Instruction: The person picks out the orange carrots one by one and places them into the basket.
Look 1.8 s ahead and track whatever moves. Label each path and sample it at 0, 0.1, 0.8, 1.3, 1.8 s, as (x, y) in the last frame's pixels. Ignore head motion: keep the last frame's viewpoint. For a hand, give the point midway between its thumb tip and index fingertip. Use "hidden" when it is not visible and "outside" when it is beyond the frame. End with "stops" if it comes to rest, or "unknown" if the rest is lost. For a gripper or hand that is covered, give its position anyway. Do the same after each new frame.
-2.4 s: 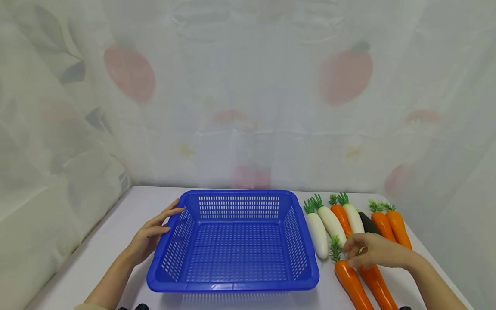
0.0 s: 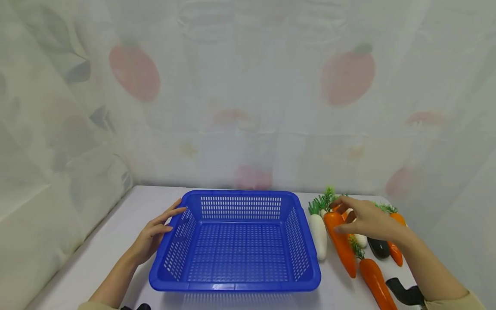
orange carrot with green top: (340, 239) (337, 232) (306, 190) (282, 186) (257, 181)
right hand: (327, 220) (325, 214) (304, 174) (281, 171) (256, 166)

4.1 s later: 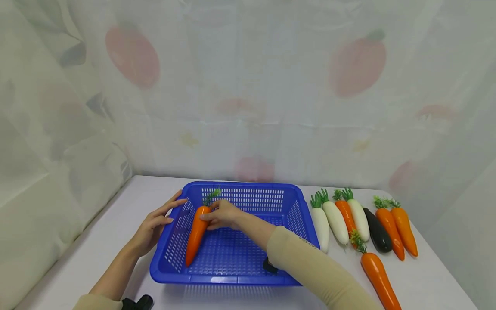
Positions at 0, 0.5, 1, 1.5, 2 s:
right hand: (198, 215) (196, 223) (197, 224) (199, 220) (207, 205)

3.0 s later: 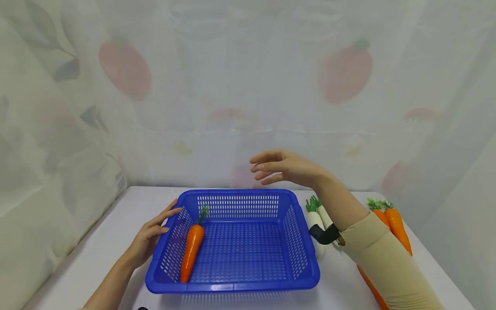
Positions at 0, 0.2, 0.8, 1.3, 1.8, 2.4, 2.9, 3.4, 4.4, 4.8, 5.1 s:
orange carrot with green top: (370, 286) (370, 286) (370, 286) (370, 286) (370, 286) (370, 286) (374, 278) (374, 278) (373, 268) (367, 258) (357, 243)
right hand: (250, 167) (269, 167) (318, 187) (350, 214) (374, 246) (373, 264) (366, 265) (366, 266) (363, 251) (357, 236) (350, 223)

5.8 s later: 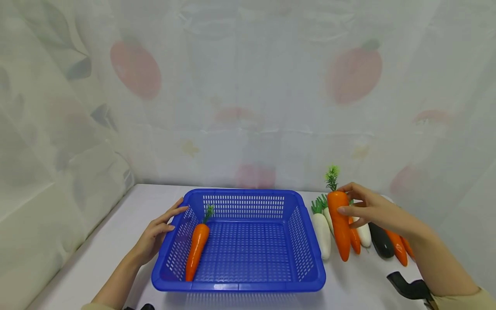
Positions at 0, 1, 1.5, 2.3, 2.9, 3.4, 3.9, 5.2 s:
orange carrot with green top: (340, 221) (310, 203) (286, 202) (253, 196) (229, 197) (215, 211) (212, 227) (216, 250)
right hand: (334, 202) (306, 184) (282, 183) (245, 178) (222, 180) (209, 193) (209, 211) (210, 237)

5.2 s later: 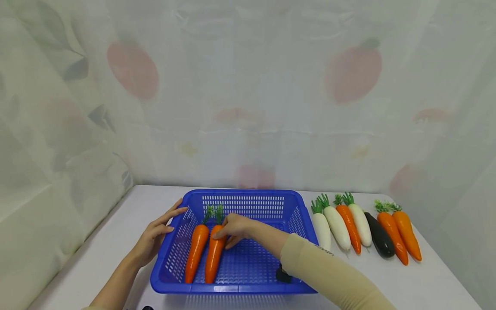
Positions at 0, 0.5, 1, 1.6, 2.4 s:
right hand: (210, 238) (211, 239) (211, 239) (213, 233) (218, 201)

